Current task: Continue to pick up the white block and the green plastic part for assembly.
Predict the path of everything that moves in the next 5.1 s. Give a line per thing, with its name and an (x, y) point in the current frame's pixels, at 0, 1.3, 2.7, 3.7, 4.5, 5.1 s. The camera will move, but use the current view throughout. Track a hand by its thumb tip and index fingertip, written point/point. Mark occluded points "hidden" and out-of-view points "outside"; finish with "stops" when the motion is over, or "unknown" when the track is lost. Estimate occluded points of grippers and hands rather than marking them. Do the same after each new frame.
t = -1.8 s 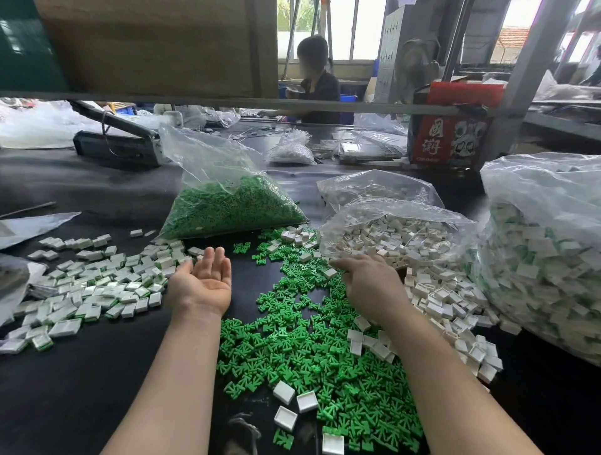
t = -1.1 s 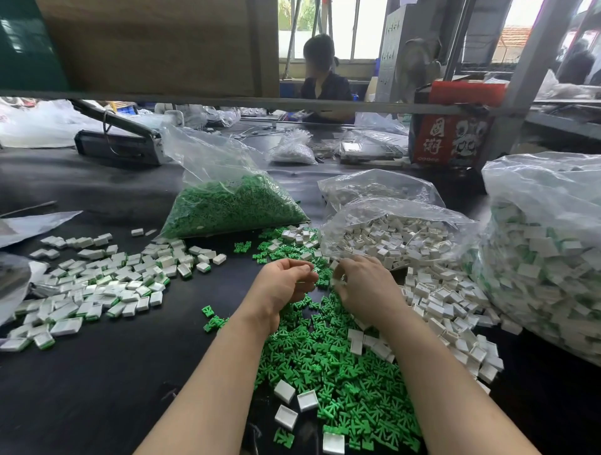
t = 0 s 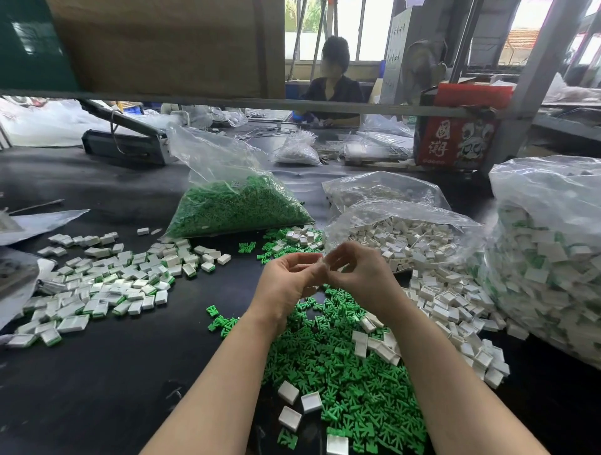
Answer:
small white block: (322, 260) (310, 248) (318, 245) (319, 244) (320, 260) (315, 262)
green plastic clip: hidden (332, 246) (330, 247) (323, 247) (323, 264) hidden
left hand: (328, 266)/(325, 261) (312, 251)/(312, 243) (318, 248)/(315, 244) (318, 251)/(318, 244) (318, 264)/(313, 280) (323, 270)/(312, 287)
right hand: (317, 273)/(325, 266) (334, 247)/(334, 236) (332, 249)/(336, 243) (323, 251)/(327, 248) (323, 259)/(326, 276) (323, 266)/(327, 282)

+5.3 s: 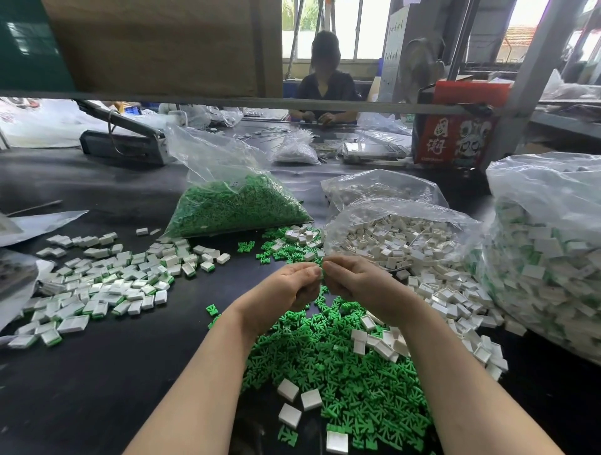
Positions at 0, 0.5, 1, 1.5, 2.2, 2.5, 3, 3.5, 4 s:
small white block: (312, 261) (307, 262) hidden hidden hidden hidden hidden (321, 248) (324, 245)
left hand: (319, 269)/(310, 285) (302, 263)/(293, 277) (312, 252)/(316, 269) (318, 254)/(328, 266) (320, 265)/(324, 278) (319, 268)/(330, 277) (321, 260)/(333, 268) (321, 252)/(331, 253) (326, 248)/(336, 262)
right hand: (321, 266)/(322, 280) (306, 264)/(320, 276) (322, 243)/(331, 269) (326, 242)/(338, 270) (321, 259)/(340, 280) (319, 263)/(337, 285) (318, 258)/(316, 279) (329, 241)/(332, 283) (326, 238)/(317, 276)

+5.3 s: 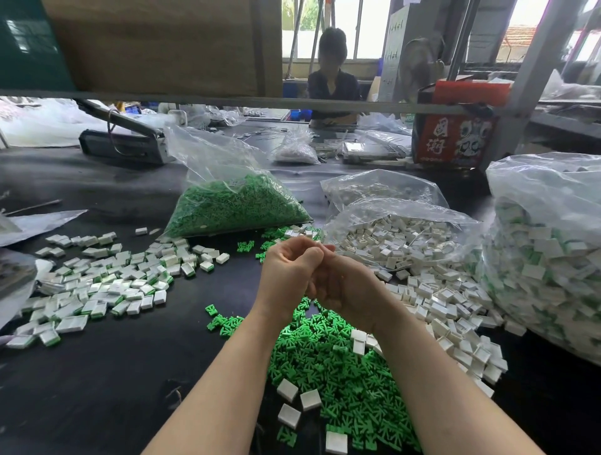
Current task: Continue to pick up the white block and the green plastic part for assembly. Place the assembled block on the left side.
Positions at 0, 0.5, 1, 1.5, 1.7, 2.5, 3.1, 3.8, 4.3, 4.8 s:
small white block: hidden hidden hidden hidden hidden hidden hidden (323, 254) (311, 244) (299, 241)
left hand: (319, 255)/(330, 259) (320, 255)/(330, 255) (322, 249)/(332, 252) (321, 248)/(326, 247) (278, 243)/(284, 245) (173, 258)/(183, 245) (263, 255)/(274, 256) (331, 261)/(330, 259) (322, 253)/(319, 237) (304, 241)/(303, 233)
right hand: (312, 246)/(297, 270) (312, 247)/(306, 265) (333, 231)/(320, 272) (331, 234)/(321, 275) (339, 237)/(330, 271) (394, 266)/(395, 267) (378, 278)/(375, 277) (321, 264)/(326, 260) (308, 303)/(307, 292) (324, 264)/(324, 267)

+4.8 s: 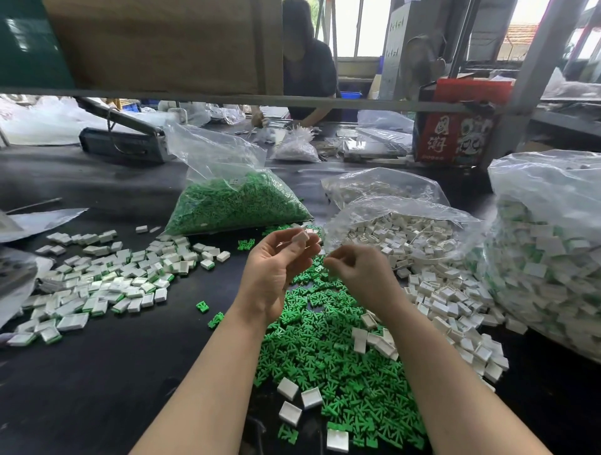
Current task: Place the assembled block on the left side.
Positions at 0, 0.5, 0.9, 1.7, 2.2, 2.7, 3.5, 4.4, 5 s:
small white block: (300, 239) (314, 239) (315, 240) (316, 239) (321, 252) (315, 249) hidden (304, 264) hidden
green plastic clip: (325, 261) (332, 231) (338, 237) (322, 236) (321, 257) (319, 251) hidden hidden hidden
left hand: (305, 239)/(304, 231) (316, 245)/(316, 240) (317, 243)/(316, 239) (320, 245)/(318, 239) (323, 260)/(321, 253) (316, 253)/(317, 251) (312, 265)/(319, 258) (300, 268)/(305, 270) (317, 257)/(319, 257)
right hand: (325, 262)/(325, 265) (339, 235)/(335, 233) (338, 237)/(343, 234) (328, 242)/(327, 238) (327, 257)/(328, 254) (322, 246)/(324, 260) (318, 263)/(321, 279) (306, 262)/(314, 264) (323, 237)/(328, 262)

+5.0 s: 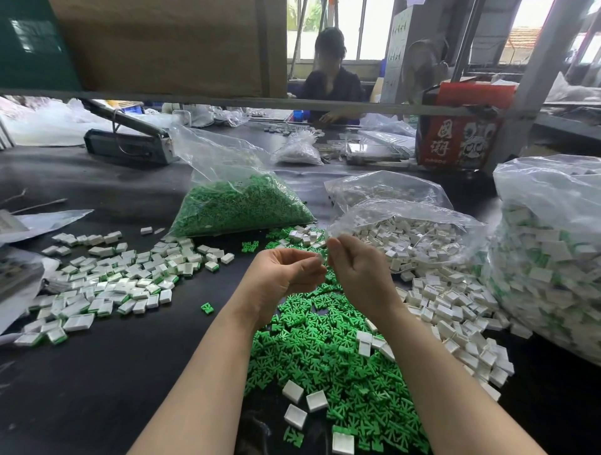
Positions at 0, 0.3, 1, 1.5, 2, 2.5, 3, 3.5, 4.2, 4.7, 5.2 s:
left hand: (322, 259)/(324, 260) (322, 259)/(324, 260) (316, 272)/(316, 270) (316, 272)/(316, 270) (322, 258)/(324, 272) (323, 257)/(320, 279) (320, 260)/(323, 280) (320, 274)/(319, 289) (312, 252)/(322, 268) (314, 257)/(322, 273) (317, 259)/(324, 274)
right hand: (328, 240)/(333, 264) (325, 244)/(334, 266) (318, 257)/(327, 274) (318, 259)/(329, 276) (328, 246)/(332, 271) (327, 241)/(335, 277) (324, 252)/(332, 273) (318, 266)/(324, 285) (314, 265)/(310, 262) (315, 265)/(316, 271) (316, 272)/(319, 280)

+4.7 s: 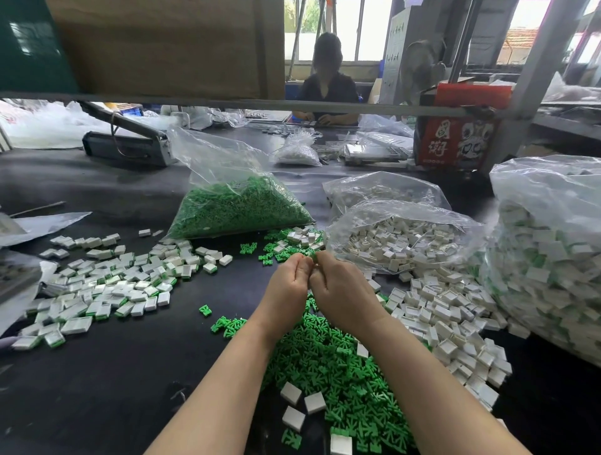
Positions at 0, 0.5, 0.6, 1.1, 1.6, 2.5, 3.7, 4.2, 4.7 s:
left hand: (312, 259)/(320, 274) (315, 261)/(322, 275) (313, 259)/(318, 277) (325, 258)/(326, 275) (321, 262)/(334, 278) (318, 259)/(325, 276) (309, 262)/(325, 263) (308, 263)/(325, 265) (312, 259)/(327, 265)
right hand: (313, 266)/(314, 273) (314, 273)/(317, 281) (317, 270)/(312, 275) (322, 249)/(331, 271) (322, 249)/(322, 270) (325, 246)/(327, 264) (314, 261)/(304, 255) (313, 262)/(304, 259) (317, 258)/(303, 235)

